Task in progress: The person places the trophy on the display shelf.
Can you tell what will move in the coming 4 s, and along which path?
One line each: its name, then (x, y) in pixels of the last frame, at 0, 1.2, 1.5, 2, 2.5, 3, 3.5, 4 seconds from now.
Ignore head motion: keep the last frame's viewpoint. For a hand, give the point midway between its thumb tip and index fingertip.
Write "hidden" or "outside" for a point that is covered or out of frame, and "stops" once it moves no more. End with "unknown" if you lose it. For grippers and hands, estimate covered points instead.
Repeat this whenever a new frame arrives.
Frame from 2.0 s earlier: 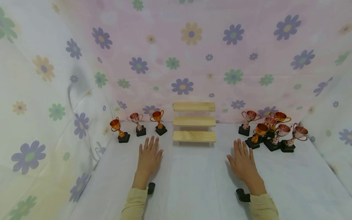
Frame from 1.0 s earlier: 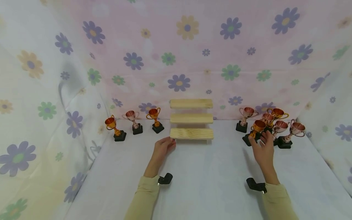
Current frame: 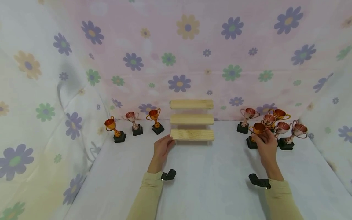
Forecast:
gold trophy with black base: (256, 135) (244, 136) (237, 136) (220, 133) (206, 122) (192, 103) (180, 93) (177, 92)
right hand: (254, 129) (241, 133) (233, 133) (216, 129) (204, 117) (188, 98) (174, 88) (171, 88)

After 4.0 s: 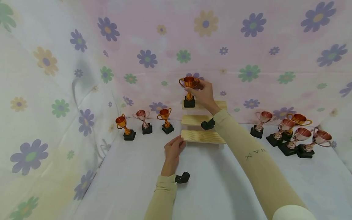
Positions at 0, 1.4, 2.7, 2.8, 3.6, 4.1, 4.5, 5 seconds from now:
rose-gold trophy with black base: (261, 124) (261, 124) (261, 124) (261, 124) (261, 124) (262, 123) (260, 124) (250, 125)
right hand: (184, 87) (183, 88) (224, 115) (230, 119) (258, 126) (263, 117) (259, 115) (249, 117)

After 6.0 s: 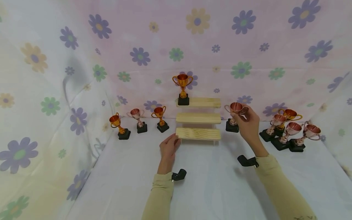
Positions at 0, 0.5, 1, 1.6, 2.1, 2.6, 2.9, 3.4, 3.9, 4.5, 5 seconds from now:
rose-gold trophy with black base: (234, 117) (224, 105) (212, 93) (204, 91) (200, 90) stops
right hand: (231, 109) (221, 98) (210, 85) (201, 82) (198, 82) (196, 81) (197, 84) (206, 84) (247, 88) (299, 125) (289, 134)

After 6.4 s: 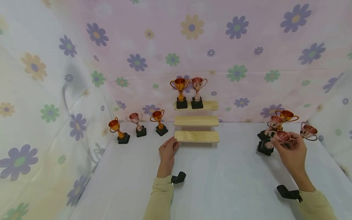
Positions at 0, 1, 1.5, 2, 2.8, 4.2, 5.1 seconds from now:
rose-gold trophy with black base: (274, 142) (235, 126) (223, 98) (215, 93) (211, 93) stops
right hand: (274, 137) (235, 121) (222, 92) (212, 85) (208, 85) (213, 93) (307, 104)

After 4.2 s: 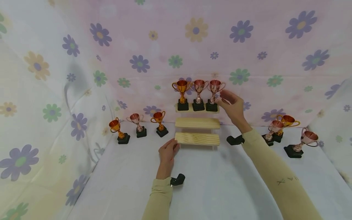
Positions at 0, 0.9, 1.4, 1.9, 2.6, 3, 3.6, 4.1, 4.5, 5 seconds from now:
rose-gold trophy with black base: (301, 144) (301, 144) (301, 144) (301, 144) (302, 144) (300, 144) (293, 144) (274, 151) (245, 148) (224, 138)
right hand: (215, 96) (310, 110) (341, 137) (315, 137) (302, 135) (300, 134) (290, 137) (271, 145) (243, 142) (223, 130)

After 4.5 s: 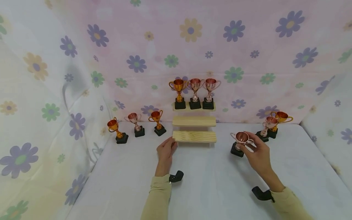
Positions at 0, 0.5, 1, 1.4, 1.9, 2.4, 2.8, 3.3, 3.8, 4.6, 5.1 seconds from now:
rose-gold trophy with black base: (240, 144) (220, 134) (200, 121) (188, 112) (181, 112) stops
right hand: (238, 138) (219, 127) (198, 114) (185, 105) (177, 103) (176, 102) (176, 102) (184, 108) (226, 110) (274, 124) (272, 124)

